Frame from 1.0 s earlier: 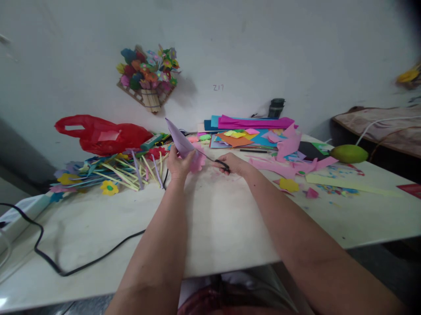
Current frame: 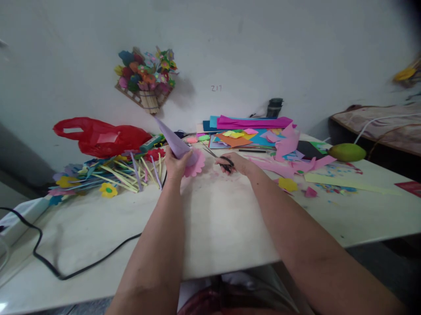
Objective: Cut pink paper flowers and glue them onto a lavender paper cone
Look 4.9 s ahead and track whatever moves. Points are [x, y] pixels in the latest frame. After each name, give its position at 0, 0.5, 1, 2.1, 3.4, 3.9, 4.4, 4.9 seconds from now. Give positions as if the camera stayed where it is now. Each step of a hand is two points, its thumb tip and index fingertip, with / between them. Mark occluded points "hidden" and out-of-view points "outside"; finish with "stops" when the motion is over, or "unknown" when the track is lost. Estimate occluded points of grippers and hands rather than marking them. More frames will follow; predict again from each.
lavender paper cone with pink flower base: [178, 147] [189, 151] [194, 154] [178, 149] [180, 150] stops
left hand: [191, 152]/[180, 146] [197, 158]/[191, 148] [203, 166]/[194, 155] [191, 150]/[176, 147] [194, 152]/[182, 148] stops

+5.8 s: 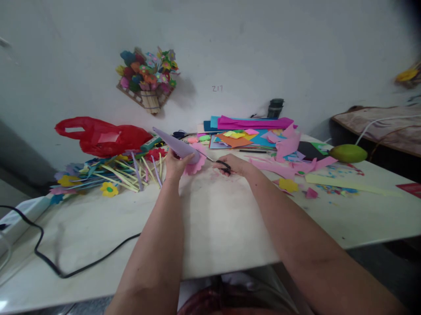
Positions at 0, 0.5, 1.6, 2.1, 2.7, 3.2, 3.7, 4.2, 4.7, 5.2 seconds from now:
lavender paper cone with pink flower base: [182, 149] [181, 148] [179, 149] [179, 149] [178, 149] [177, 148] [195, 154] [195, 151] [183, 150] [179, 148]
black-handled scissors: [217, 163] [218, 163] [222, 164] [222, 164] [223, 165] [225, 163] [225, 159] [218, 162] [221, 158] [215, 162]
left hand: [194, 155]/[182, 147] [194, 155]/[182, 147] [191, 154]/[179, 146] [192, 154]/[179, 147] [190, 154]/[178, 145] [189, 155]/[176, 145] [198, 162]/[193, 152] [204, 161]/[191, 153] [192, 153]/[183, 154] [189, 150]/[178, 153]
right hand: [212, 165]/[217, 169] [212, 166]/[218, 169] [218, 169]/[220, 173] [219, 169]/[224, 173] [221, 171]/[222, 173] [221, 167]/[224, 171] [221, 159]/[225, 164] [212, 163]/[219, 168] [215, 159]/[220, 164] [209, 162]/[215, 167]

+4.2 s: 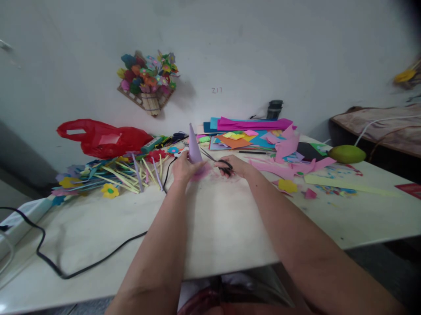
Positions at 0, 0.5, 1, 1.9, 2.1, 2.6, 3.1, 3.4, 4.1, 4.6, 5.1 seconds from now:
lavender paper cone with pink flower base: [195, 152] [183, 151] stops
left hand: [204, 162]/[191, 154] [192, 155]/[183, 156] [189, 151]/[179, 154] [190, 150]/[178, 153] [191, 151]/[178, 154] [191, 150]/[178, 153] [190, 151]/[178, 153] [189, 151]/[177, 151] [190, 150]/[177, 154] stops
right hand: [212, 164]/[219, 169] [215, 160]/[220, 165] [209, 163]/[215, 168] [206, 163]/[213, 168] [206, 162]/[212, 167] [205, 162]/[212, 167] [207, 163]/[214, 166] [209, 164]/[213, 167] [207, 163]/[211, 168] [204, 162]/[209, 167] [203, 162]/[208, 167]

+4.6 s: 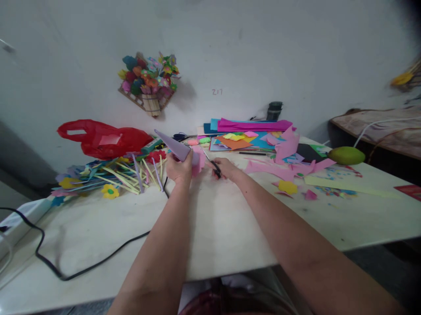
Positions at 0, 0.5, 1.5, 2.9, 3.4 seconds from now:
right hand: [205, 163]/[210, 168] [204, 163]/[209, 168] [206, 163]/[212, 168] [214, 160]/[216, 166] [210, 162]/[214, 163]

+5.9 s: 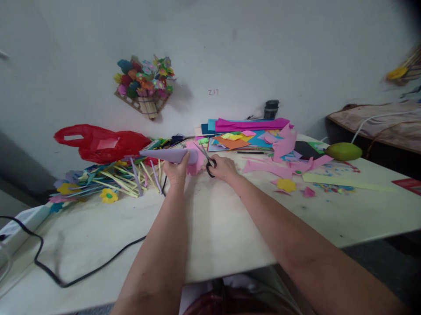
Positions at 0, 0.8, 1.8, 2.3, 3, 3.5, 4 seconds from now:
lavender paper cone with pink flower base: [176, 155] [176, 155] [196, 156] [192, 154] [178, 155] stops
black-handled scissors: [208, 159] [214, 158] [212, 162] [209, 166] [217, 162] [214, 165] [213, 164]
left hand: [189, 153]/[178, 154] [188, 154]/[177, 154] [203, 164]/[194, 156] [202, 161]/[189, 159] [190, 155]/[177, 154] stops
right hand: [203, 166]/[209, 161] [210, 162]/[213, 159] [209, 166]/[212, 162] [209, 169]/[209, 165] [209, 164]/[216, 167] [207, 166]/[212, 170] [206, 165]/[212, 170]

